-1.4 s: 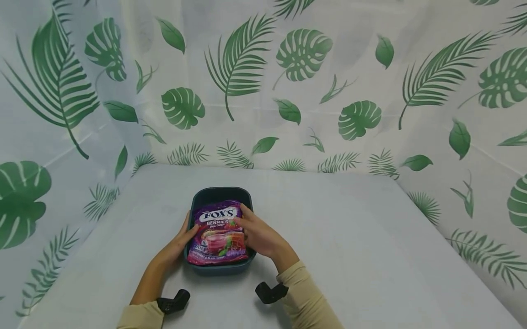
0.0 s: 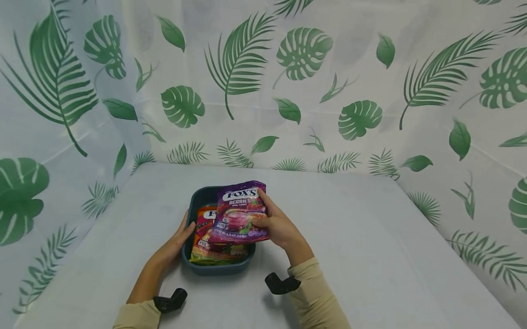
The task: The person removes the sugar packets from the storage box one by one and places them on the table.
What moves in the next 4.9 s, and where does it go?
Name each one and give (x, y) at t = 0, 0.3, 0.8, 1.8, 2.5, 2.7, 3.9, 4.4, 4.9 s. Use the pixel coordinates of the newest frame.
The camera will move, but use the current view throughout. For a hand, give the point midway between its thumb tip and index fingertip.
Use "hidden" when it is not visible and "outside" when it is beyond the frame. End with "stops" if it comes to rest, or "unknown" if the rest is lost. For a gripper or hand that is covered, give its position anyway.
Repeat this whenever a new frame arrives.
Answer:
purple Fox's Berries candy packet: (240, 214) (255, 207) (276, 199) (278, 211) (279, 214) (279, 214) stops
right hand: (263, 203) (279, 195) (301, 192) (302, 204) (303, 207) (304, 208) (298, 207) (260, 196) (250, 206)

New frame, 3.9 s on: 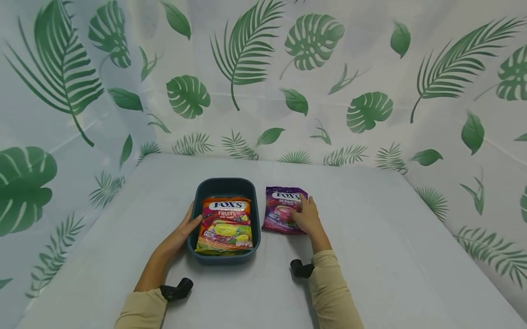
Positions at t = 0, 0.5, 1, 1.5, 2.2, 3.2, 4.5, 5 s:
orange Fox's Fruits candy packet: (226, 225) (226, 225) (226, 225) (223, 225) (220, 221) (225, 215) (337, 198) (341, 207)
right hand: (304, 201) (266, 190) (256, 199) (254, 207) (242, 212) (245, 212) (365, 194) (370, 204)

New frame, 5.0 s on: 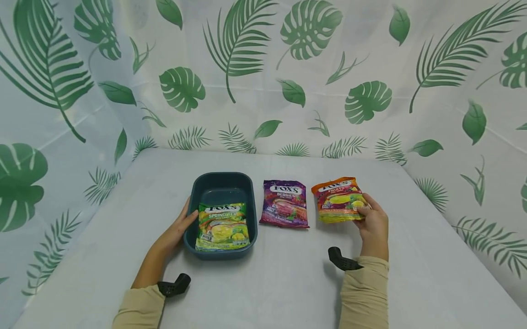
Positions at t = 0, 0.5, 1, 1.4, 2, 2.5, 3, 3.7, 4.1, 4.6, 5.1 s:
right hand: (369, 197) (372, 207) unknown

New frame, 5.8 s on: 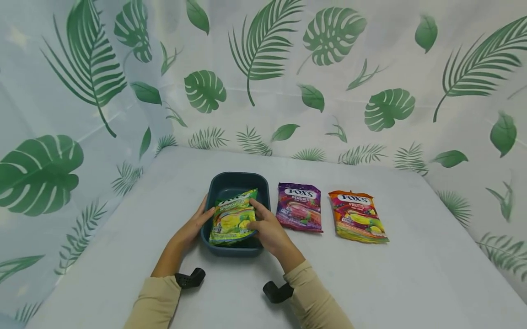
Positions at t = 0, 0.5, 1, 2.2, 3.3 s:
green Fox's Spring Tea candy packet: (233, 218) (234, 219) (241, 223) (326, 267) (330, 278)
right hand: (258, 209) (259, 210) (268, 216) (357, 262) (365, 274)

